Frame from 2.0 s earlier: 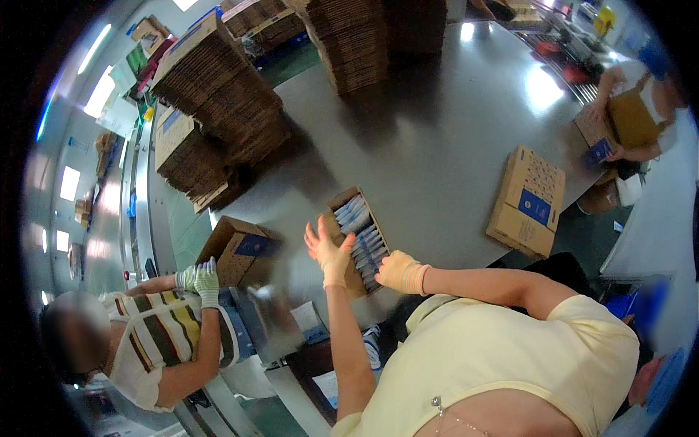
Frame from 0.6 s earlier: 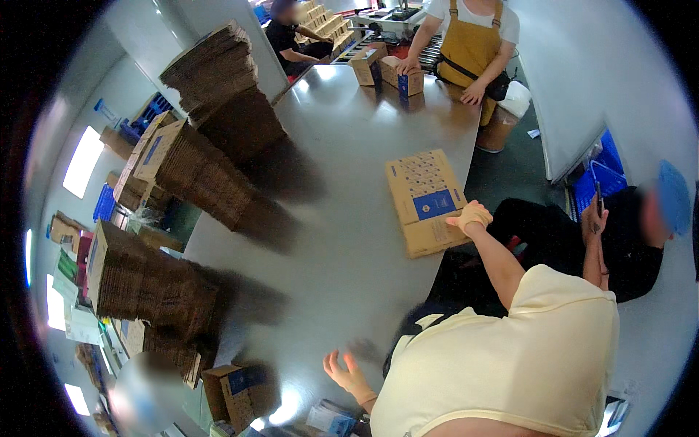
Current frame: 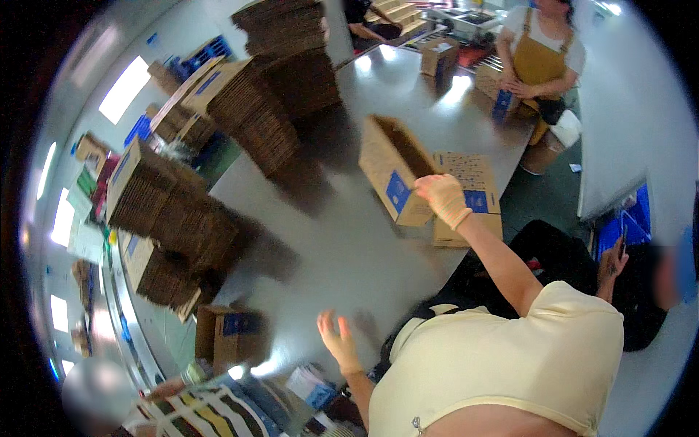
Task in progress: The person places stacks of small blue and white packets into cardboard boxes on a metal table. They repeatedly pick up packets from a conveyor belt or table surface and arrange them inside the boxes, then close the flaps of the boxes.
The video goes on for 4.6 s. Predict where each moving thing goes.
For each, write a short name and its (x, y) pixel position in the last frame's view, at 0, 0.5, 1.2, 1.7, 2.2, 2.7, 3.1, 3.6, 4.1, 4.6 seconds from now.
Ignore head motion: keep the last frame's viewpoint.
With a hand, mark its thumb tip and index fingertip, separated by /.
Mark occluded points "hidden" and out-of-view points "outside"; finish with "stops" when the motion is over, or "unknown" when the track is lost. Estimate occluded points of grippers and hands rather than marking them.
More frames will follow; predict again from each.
brown cardboard box with blue label: (400, 170) (312, 320) (344, 305) (321, 287) (335, 300) (326, 308) (332, 300) (335, 304) (336, 300) (338, 298)
left hand: (341, 319)/(330, 312) (307, 321)/(277, 332) (338, 312)/(335, 319) (337, 312)/(330, 311) (329, 312)/(323, 316) (323, 319)/(325, 322) (344, 313)/(326, 312) (339, 326)/(321, 327) (373, 360)/(369, 361) (374, 360)/(370, 360)
right hand: (419, 195)/(416, 190) (360, 327)/(366, 313) (398, 314)/(375, 319) (385, 285)/(368, 275) (388, 319)/(388, 315) (383, 323)/(383, 320) (384, 321)/(384, 316) stops

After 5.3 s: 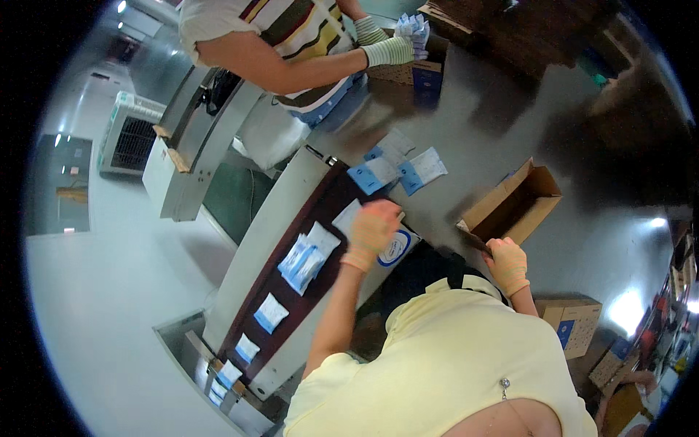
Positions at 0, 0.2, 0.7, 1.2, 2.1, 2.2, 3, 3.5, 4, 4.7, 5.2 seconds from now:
brown cardboard box with blue label: (511, 208) (508, 204) (509, 203) (546, 200) (534, 214) (533, 214) (510, 203) (516, 199) (514, 201) (516, 212) (510, 214)
stack of blue and white packets: (305, 260) (321, 240) (392, 186) (461, 241) (332, 222) (346, 216) (451, 214) (521, 215) (509, 227) (507, 238) (498, 235)
stack of blue and white packets: hidden hidden hidden hidden hidden hidden hidden hidden hidden (352, 211) (386, 165)
left hand: (391, 220)/(392, 209) (318, 232)/(304, 213) (393, 206)/(375, 177) (450, 254)/(462, 243) (338, 231)/(331, 207) (349, 225)/(336, 196) (450, 197)/(461, 187) (508, 211)/(513, 195) (480, 230)/(514, 204) (494, 226)/(503, 218) (385, 167)/(373, 158)
right hand: (485, 256)/(490, 251) (487, 255)/(491, 250) (487, 254)/(490, 247) (516, 234)/(522, 228) (504, 262)/(510, 256) (503, 261)/(508, 255) (491, 258)/(490, 253) (484, 252)/(483, 247) (482, 256)/(480, 251) (487, 260)/(487, 256) (486, 262)/(484, 257)

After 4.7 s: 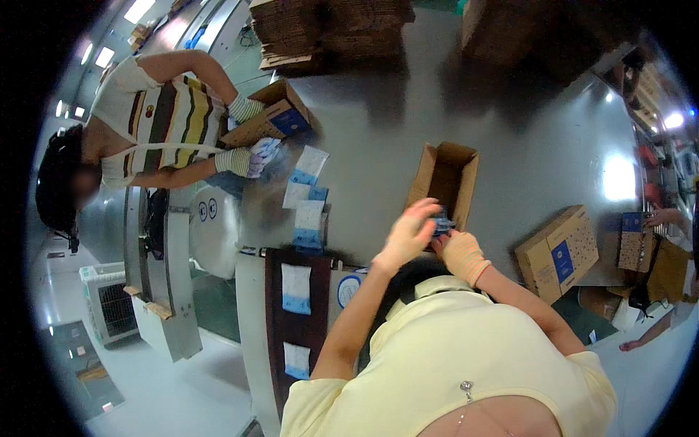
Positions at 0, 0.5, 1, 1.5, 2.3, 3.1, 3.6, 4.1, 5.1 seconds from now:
brown cardboard box with blue label: (443, 190) (437, 195) (440, 195) (441, 197) (450, 194) (445, 193) (441, 194) (444, 194) (487, 195)
stack of blue and white packets: (296, 288) (309, 224) (314, 182) (338, 159) (416, 171) (435, 222) (437, 202) stops
stack of blue and white packets: hidden hidden hidden hidden (310, 222) (310, 222) (313, 221) (367, 204) (481, 178)
left hand: (424, 222)/(429, 209) (311, 224)/(300, 221) (303, 175)/(307, 192) (354, 177)/(327, 157) (426, 174)/(425, 157) (453, 200)/(452, 194) (317, 225)/(313, 217) (388, 199)/(393, 190) (395, 178)/(389, 154)
right hand: (442, 250)/(440, 246) (442, 253)/(438, 249) (441, 255)/(438, 250) (441, 257)/(438, 254) (431, 255)/(427, 252) (437, 252)/(435, 247) (436, 253)/(432, 249) (434, 253)/(430, 250) (457, 240)/(459, 240)

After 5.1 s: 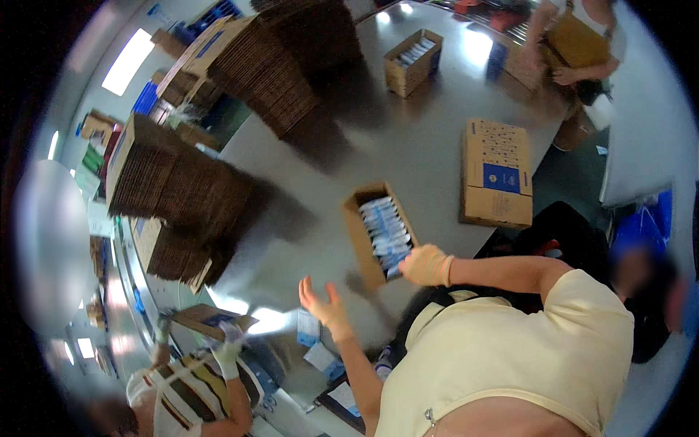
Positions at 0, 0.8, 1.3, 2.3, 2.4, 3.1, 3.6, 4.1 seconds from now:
brown cardboard box with blue label: (380, 235) (543, 76) stops
brown cardboard box with blue label: (497, 173) (491, 173) (493, 173) (371, 188) (359, 199) (329, 278) (368, 257) (344, 247)
left hand: (329, 284)/(308, 276) (401, 267)/(394, 255) (409, 263)/(401, 251) (331, 247)/(308, 238) (319, 245)/(293, 238) (305, 292)/(276, 287) (344, 268)/(341, 278) (356, 278)/(345, 264)
right hand: (412, 270)/(414, 267) (506, 199)/(527, 206) (510, 195)/(526, 204) (414, 190)/(415, 188) (403, 197)/(404, 196) (395, 327)/(374, 309) (405, 281)/(373, 280) (395, 262)/(378, 257)

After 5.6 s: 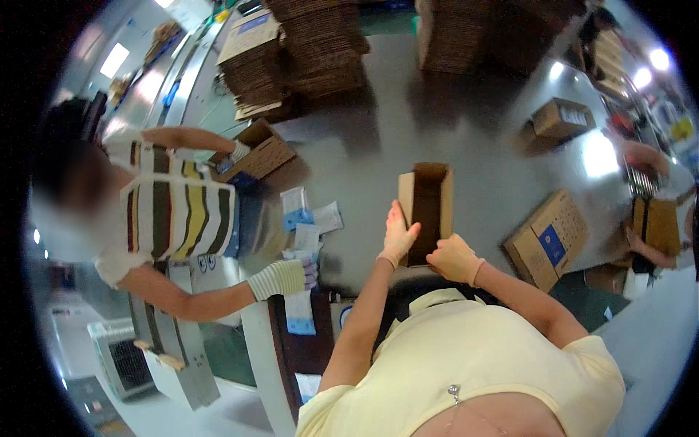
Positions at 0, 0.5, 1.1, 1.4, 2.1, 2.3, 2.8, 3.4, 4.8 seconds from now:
brown cardboard box with blue label: (426, 214) (441, 214) (440, 211) (444, 212) (438, 205) (443, 208) (444, 211) (433, 213) (406, 218)
stack of blue and white packets: hidden (302, 335) (298, 328) (276, 346) (314, 257) (310, 242) (320, 217) (368, 215) (403, 261)
left hand: (415, 226)/(395, 199) (355, 321)/(355, 315) (303, 331)/(292, 327) (277, 348)/(270, 341) (320, 259)/(301, 248) (313, 239)/(301, 229) (322, 227)/(306, 207) (360, 223)/(367, 192) (415, 238)/(416, 235)
right hand: (436, 267)/(440, 264) (443, 271)/(448, 264) (442, 267)/(446, 260) (445, 267)/(449, 261) (441, 260)/(444, 256) (440, 264)/(445, 258) (439, 268)/(442, 260) (434, 269)/(440, 266) (416, 272)/(415, 271)

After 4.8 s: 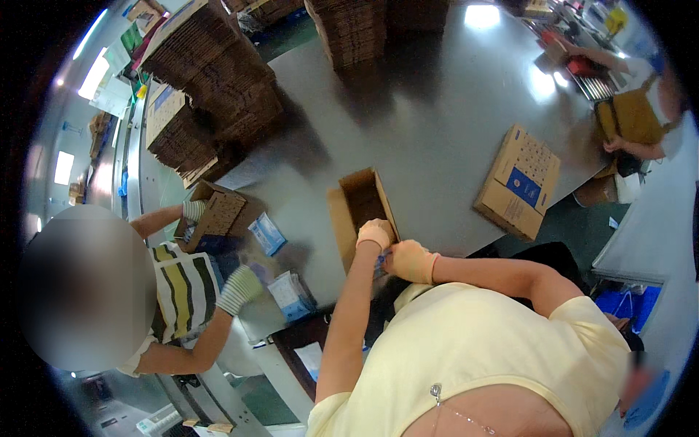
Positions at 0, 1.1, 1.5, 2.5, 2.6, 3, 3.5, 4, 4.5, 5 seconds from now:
brown cardboard box with blue label: (364, 221) (377, 206) (377, 203) (379, 200) (377, 200) (371, 212) (365, 215) (364, 211) (367, 206) (366, 205)
stack of blue and white packets: (382, 260) (378, 237) stops
stack of blue and white packets: hidden hidden hidden (290, 330) (292, 305) (343, 247) (311, 215) (372, 204) (374, 207) (376, 210)
left hand: (384, 234)/(384, 230) (359, 280)/(358, 277) (363, 305)/(360, 305) (285, 327)/(284, 326) (286, 301)/(282, 302) (344, 261)/(329, 246) (308, 228)/(309, 209) (374, 215)/(349, 179) (390, 202)/(384, 196) (330, 402)/(321, 401)
right hand: (394, 268)/(394, 266) (399, 254)/(396, 252) (402, 253)/(399, 249) (406, 250)/(401, 244) (403, 251)/(398, 245) (407, 252)/(404, 252) (399, 259)/(395, 258) (395, 256)/(393, 253) (397, 246)/(396, 245) (402, 246)/(400, 244)

